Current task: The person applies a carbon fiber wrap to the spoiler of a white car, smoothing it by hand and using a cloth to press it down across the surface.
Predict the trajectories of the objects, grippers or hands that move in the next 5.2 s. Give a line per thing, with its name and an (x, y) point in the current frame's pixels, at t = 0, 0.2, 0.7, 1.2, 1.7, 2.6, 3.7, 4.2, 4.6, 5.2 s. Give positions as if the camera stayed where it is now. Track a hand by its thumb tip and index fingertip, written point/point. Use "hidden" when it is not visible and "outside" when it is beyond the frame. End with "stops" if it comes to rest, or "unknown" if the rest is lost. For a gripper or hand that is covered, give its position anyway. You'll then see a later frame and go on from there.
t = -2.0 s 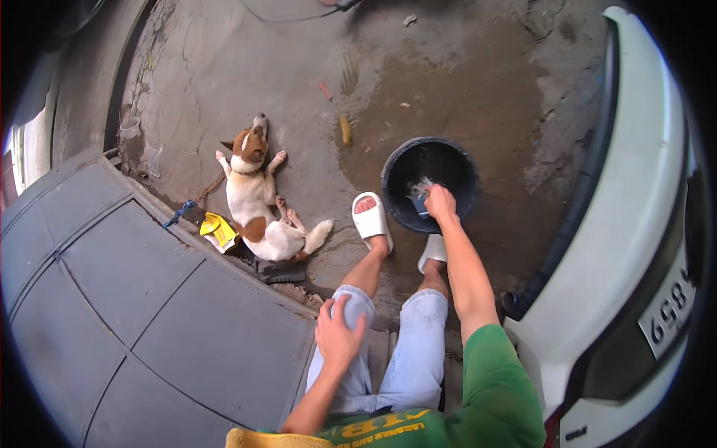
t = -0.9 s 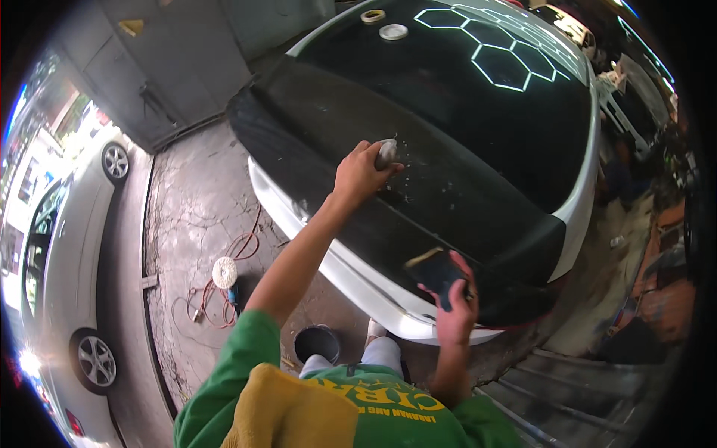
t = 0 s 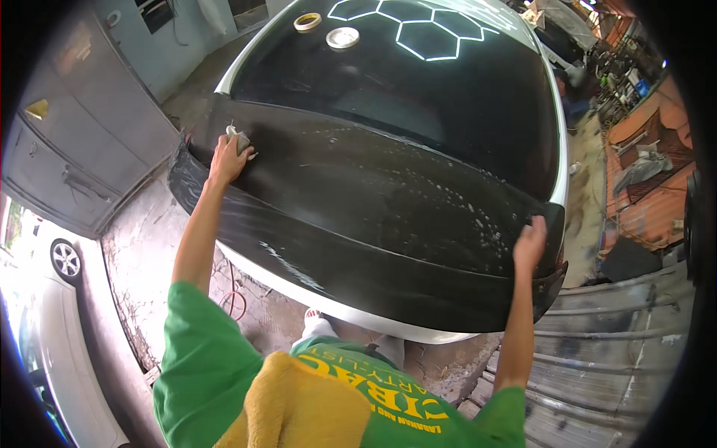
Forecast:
small grey-white cloth: (239, 140) (230, 160) (223, 166) (232, 159) (224, 168) (288, 137) (212, 135) (191, 139) stops
black sanding block: (533, 226) (426, 161) (480, 184) (297, 122) (352, 145) (371, 176) (238, 107) (238, 107) (226, 110) (221, 141)
left hand: (255, 146)/(242, 134) (244, 171)/(227, 153) (229, 182)/(216, 166) (235, 172)/(224, 158) (234, 179)/(220, 167) (317, 125)/(324, 122) (208, 140)/(204, 129) (188, 144)/(183, 135) stops
right hand: (528, 225)/(536, 215) (411, 169)/(426, 153) (465, 194)/(473, 173) (284, 137)/(292, 119) (342, 162)/(344, 139) (362, 198)/(361, 168) (233, 123)/(233, 105) (235, 120)/(235, 101) (218, 127)/(221, 106) (225, 161)/(217, 145)

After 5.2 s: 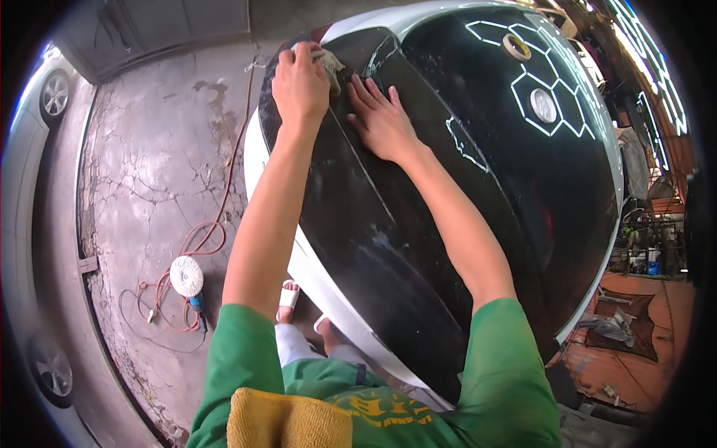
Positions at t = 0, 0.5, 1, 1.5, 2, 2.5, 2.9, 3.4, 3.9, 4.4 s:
small grey-white cloth: (328, 67) (331, 69) (320, 70) (325, 74) (324, 74) (319, 74) (330, 75) (316, 74) (328, 70) (314, 62)
black sanding block: (365, 96) (362, 124) (408, 191) (458, 266) (451, 260) (440, 257) (418, 122) (500, 223) (531, 325) (530, 329)
left hand: (318, 63)/(314, 49) (322, 62)/(319, 50) (312, 58)/(307, 48) (320, 63)/(316, 51) (318, 61)/(315, 51) (314, 59)/(308, 49) (330, 61)/(320, 50) (324, 66)/(310, 52) (336, 80)/(328, 53) (320, 71)/(321, 50)
right hand: (355, 126)/(355, 95) (362, 156)/(354, 121) (400, 230)/(391, 192) (449, 298)/(442, 266) (440, 288)/(431, 258) (438, 287)/(425, 257) (392, 132)/(406, 109) (483, 218)/(499, 211) (527, 309)/(536, 313) (525, 320)/(536, 323)

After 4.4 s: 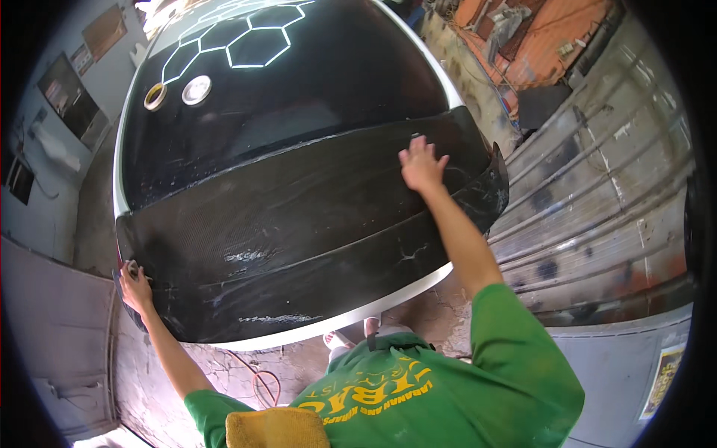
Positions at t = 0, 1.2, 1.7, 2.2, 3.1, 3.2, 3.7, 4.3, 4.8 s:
small grey-white cloth: (132, 269) (183, 211) (179, 213) (185, 207) (162, 244) (163, 241) (159, 257) (176, 261) (178, 262)
black sanding block: (419, 147) (417, 135) (393, 164) (334, 199) (334, 186) (334, 187) (377, 168) (354, 195) (342, 200)
left hand: (139, 267)/(126, 261) (195, 205)/(184, 201) (191, 205)/(181, 203) (196, 198)/(185, 196) (175, 247)/(159, 238) (175, 247)/(159, 237) (175, 253)/(161, 244) (192, 264)/(176, 253) (195, 262)/(181, 256)
right hand: (404, 151)/(418, 137) (391, 136)/(410, 124) (367, 172)/(389, 154) (315, 212)/(335, 188) (337, 191)/(353, 169) (324, 200)/(338, 175) (364, 182)/(375, 159) (354, 216)/(334, 201) (345, 220)/(324, 207)

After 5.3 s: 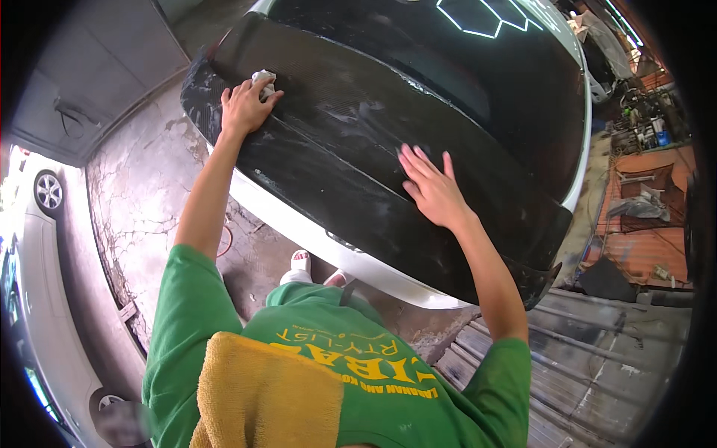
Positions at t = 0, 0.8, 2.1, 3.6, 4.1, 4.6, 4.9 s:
small grey-white cloth: (264, 84) (260, 86) (261, 70) (234, 67) (230, 70) (225, 71) (232, 65)
black sanding block: (413, 161) (409, 175) (295, 105) (462, 143) (448, 134) (392, 88) (476, 151)
left hand: (279, 93)/(270, 77) (274, 91)/(265, 78) (260, 74)/(259, 63) (243, 71)/(228, 61) (238, 71)/(225, 60) (235, 73)/(223, 62) (244, 68)/(230, 58)
right hand: (402, 180)/(400, 154) (405, 192)/(390, 172) (302, 124)/(296, 115) (469, 142)/(482, 138) (420, 140)/(442, 127) (378, 95)/(398, 88) (450, 139)/(475, 141)

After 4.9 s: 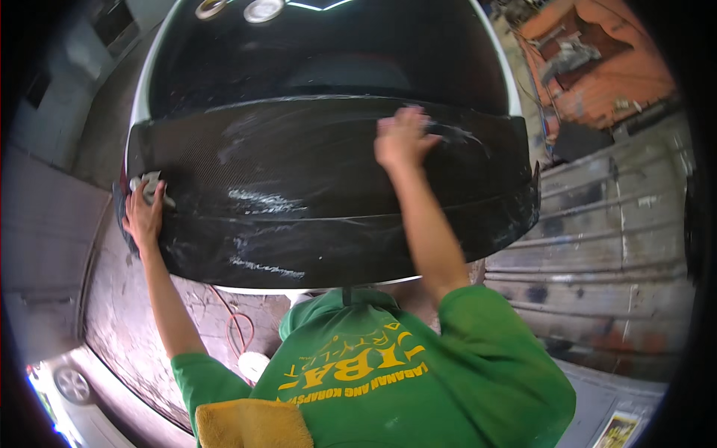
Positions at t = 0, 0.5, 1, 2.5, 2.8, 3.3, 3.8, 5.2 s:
small grey-white cloth: (150, 187) (180, 157) (340, 137) (257, 105) (267, 104) (261, 104) (255, 102) (240, 128)
black sanding block: (412, 121) (478, 142) (481, 143) (305, 151) (451, 188) (374, 180) (324, 159) (504, 136)
left hand: (163, 184)/(143, 181) (185, 173)/(192, 152) (358, 144)/(344, 129) (269, 116)/(261, 93) (276, 116)/(271, 94) (275, 114)/(270, 92) (267, 107)/(264, 94) (244, 130)/(232, 118)
right hand: (384, 125)/(405, 111) (454, 133)/(474, 129) (465, 142)/(479, 131) (283, 161)/(309, 134) (417, 170)/(446, 170) (339, 182)/(371, 166) (298, 182)/(328, 155) (479, 124)/(496, 122)

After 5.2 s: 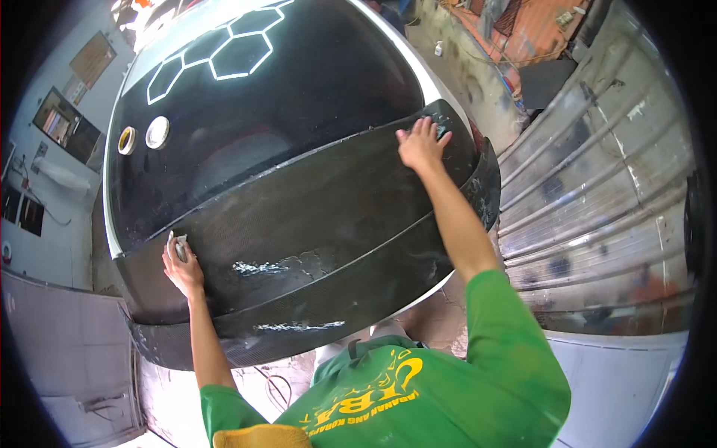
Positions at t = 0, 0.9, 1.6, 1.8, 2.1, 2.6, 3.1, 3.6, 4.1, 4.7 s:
small grey-white cloth: (179, 246) (176, 253) (179, 257) (307, 211) (187, 260) (161, 302) (159, 298) (161, 296) (161, 293) (210, 269)
black sanding block: (427, 130) (359, 147) (397, 146) (372, 161) (403, 149) (296, 251) (248, 278) (224, 291) (208, 293) (255, 270)
left hand: (182, 247)/(170, 241) (178, 249)/(170, 246) (185, 248)/(182, 251) (291, 227)/(291, 213) (197, 256)/(189, 253) (172, 293)/(157, 290) (172, 292)/(158, 290) (171, 289)/(155, 286) (173, 288)/(156, 285) (201, 288)/(193, 272)
right hand: (391, 134)/(412, 120) (351, 155)/(365, 134) (372, 158)/(384, 140) (354, 178)/(359, 153) (386, 173)/(379, 146) (320, 264)/(292, 263) (274, 286)/(254, 289) (247, 295)/(224, 299) (235, 293)/(212, 301) (284, 273)/(257, 279)

